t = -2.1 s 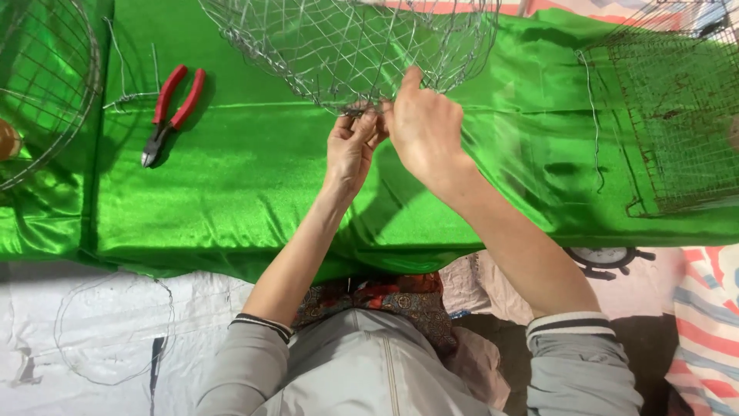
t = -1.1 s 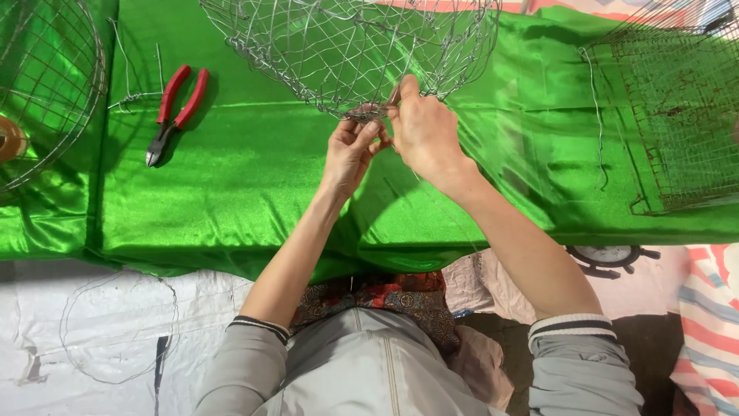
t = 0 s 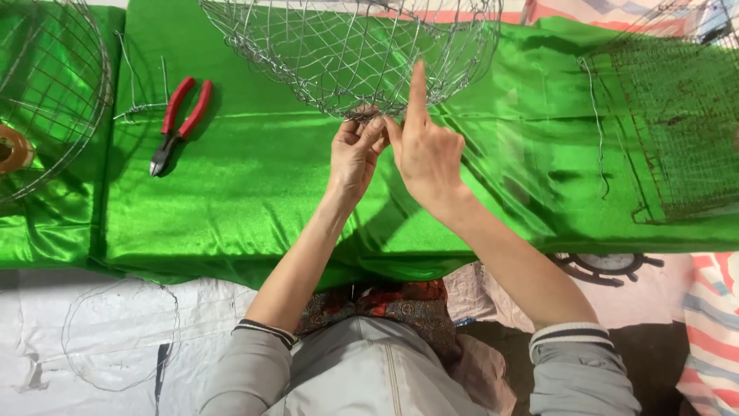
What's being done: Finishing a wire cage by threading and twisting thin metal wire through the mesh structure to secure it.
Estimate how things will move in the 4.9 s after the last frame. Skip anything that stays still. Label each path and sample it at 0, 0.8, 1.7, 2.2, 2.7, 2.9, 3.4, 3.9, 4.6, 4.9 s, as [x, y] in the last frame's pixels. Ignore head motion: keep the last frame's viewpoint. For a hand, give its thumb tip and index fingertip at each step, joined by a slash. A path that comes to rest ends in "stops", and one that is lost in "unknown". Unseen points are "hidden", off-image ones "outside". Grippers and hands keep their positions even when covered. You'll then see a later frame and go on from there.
long thin binding wire: [393, 159] [394, 158] [384, 161] [386, 171] [386, 171] [397, 174] [403, 169] [403, 181] [401, 170] [397, 169]
left hand: [379, 124]/[373, 110] [382, 124]/[380, 112] [364, 124]/[363, 109] [349, 123]/[347, 108] [349, 123]/[348, 108] [355, 123]/[357, 106] [352, 119]/[361, 110] [357, 111]/[365, 92] [355, 110]/[362, 96] [348, 105]/[356, 95]
right hand: [378, 116]/[422, 67] [390, 111]/[396, 81] [363, 125]/[384, 74] [408, 91]/[404, 46] [404, 97]/[405, 49] [390, 103]/[386, 90] [369, 102]/[361, 93] [386, 92]/[373, 78] [353, 132]/[363, 126] [351, 130]/[355, 120]

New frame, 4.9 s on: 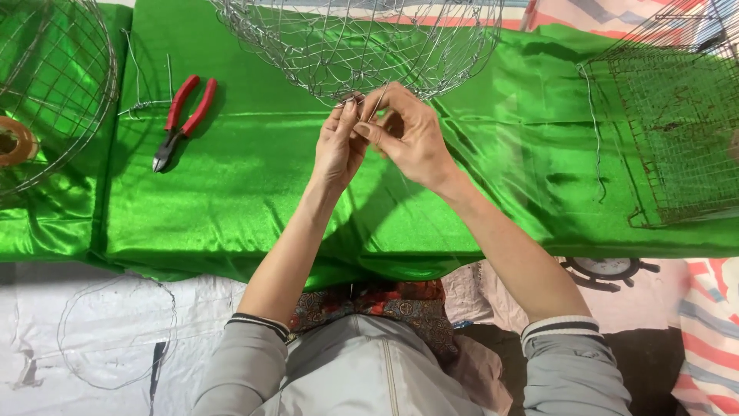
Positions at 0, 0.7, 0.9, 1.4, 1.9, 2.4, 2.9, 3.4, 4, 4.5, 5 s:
silver wire mesh cage: [360, 40] [361, 44] [366, 47] [365, 46] [365, 53] [363, 55] [368, 58] [364, 60] stops
long thin binding wire: [400, 168] [398, 164] [403, 166] [388, 151] [407, 157] [401, 160] [425, 152] [416, 158] [428, 156] stops
left hand: [352, 105]/[359, 95] [357, 106]/[365, 100] [362, 112]/[373, 89] [356, 107]/[374, 87] [361, 116]/[372, 94] [364, 120]/[374, 105] [367, 123]/[376, 114] [363, 125]/[372, 111] [366, 129]/[367, 108] [368, 126]/[374, 110] [370, 122]/[377, 114]
right hand: [356, 127]/[360, 117] [384, 99]/[377, 98] [394, 94]/[382, 76] [380, 149]/[388, 116] [409, 166]/[398, 154] [403, 164]/[385, 154] [416, 145]/[396, 134] [403, 150]/[380, 140] [396, 126]/[409, 136] [397, 113]/[415, 126] [385, 116]/[400, 123]

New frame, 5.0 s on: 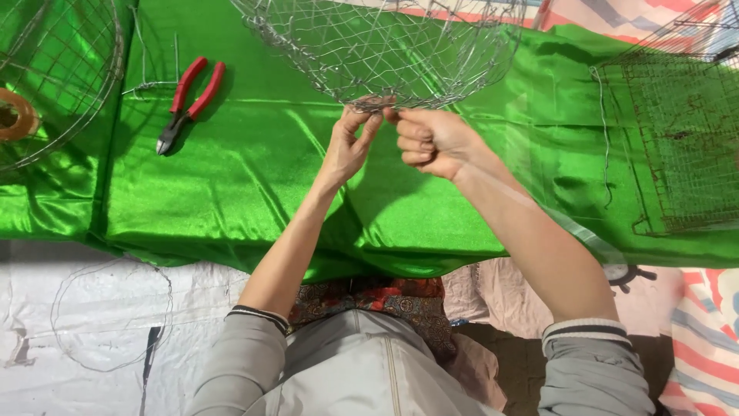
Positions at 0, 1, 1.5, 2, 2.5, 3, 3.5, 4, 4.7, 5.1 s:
long thin binding wire: [445, 150] [410, 177] [406, 176] [399, 179] [405, 173] [380, 177] [370, 181] [359, 185] [363, 188] [367, 188]
left hand: [382, 116]/[389, 108] [380, 117]/[387, 122] [374, 114]/[382, 102] [377, 118]/[383, 113] [379, 115]/[384, 113] [387, 125]/[387, 117] [375, 140]/[383, 128] [370, 132]/[371, 135] [376, 126]/[380, 119] [375, 125]/[381, 116]
right hand: [400, 111]/[414, 119] [394, 133]/[382, 136] [392, 145]/[380, 145] [394, 148]/[386, 137] [364, 152]/[377, 143] [365, 166]/[378, 146] [373, 168]/[380, 159] [372, 174]/[381, 167] [406, 127]/[396, 141] [426, 100]/[403, 112]

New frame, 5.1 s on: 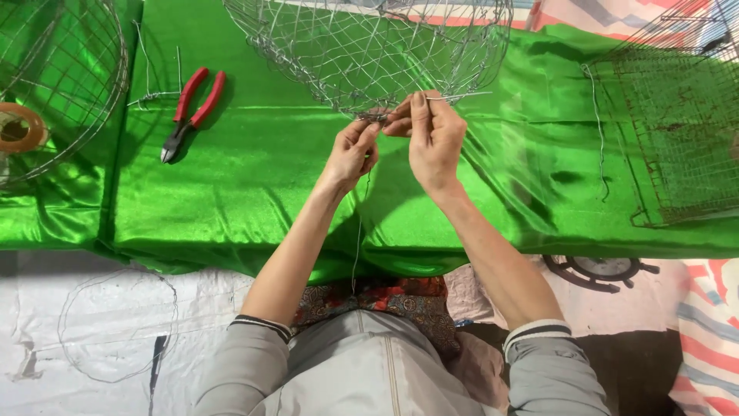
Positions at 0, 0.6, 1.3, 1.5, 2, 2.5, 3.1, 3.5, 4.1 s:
long thin binding wire: [367, 185] [371, 179] [378, 179] [383, 179] [388, 181] [384, 183] stops
left hand: [374, 125]/[379, 115] [390, 122]/[388, 106] [393, 128]/[385, 110] [392, 125]/[381, 110] [397, 132]/[384, 113] [393, 136]/[382, 110] [388, 133]/[380, 111] stops
right hand: [422, 95]/[400, 109] [435, 80]/[422, 83] [440, 83]/[424, 85] [443, 93]/[425, 87] [399, 127]/[411, 99] [398, 133]/[405, 107] [392, 132]/[400, 112] [392, 124]/[398, 113] [402, 109]/[393, 124]

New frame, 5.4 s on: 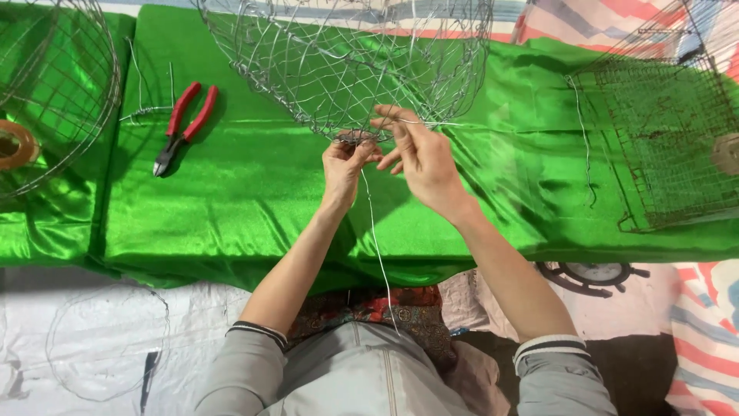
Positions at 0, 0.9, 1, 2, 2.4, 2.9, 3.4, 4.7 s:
silver wire mesh cage: [346, 62] [349, 64] [346, 65] [356, 55] [356, 49] [351, 49] [359, 50] [355, 45]
long thin binding wire: [369, 199] [368, 200] [367, 201] [374, 183] [373, 180] [384, 181] [379, 181] [379, 172]
left hand: [372, 141]/[364, 138] [372, 145]/[363, 141] [373, 146]/[364, 141] [373, 114]/[370, 110] [374, 116]/[370, 110] [383, 119]/[377, 113] [388, 127]/[378, 102] [370, 96]/[373, 93]
right hand: [396, 126]/[378, 110] [392, 119]/[393, 132] [391, 118]/[394, 131] [420, 36]/[417, 8] [394, 39]/[419, 17] [407, 14]/[420, 33] [418, 71]/[432, 66] [396, 50]/[406, 28]

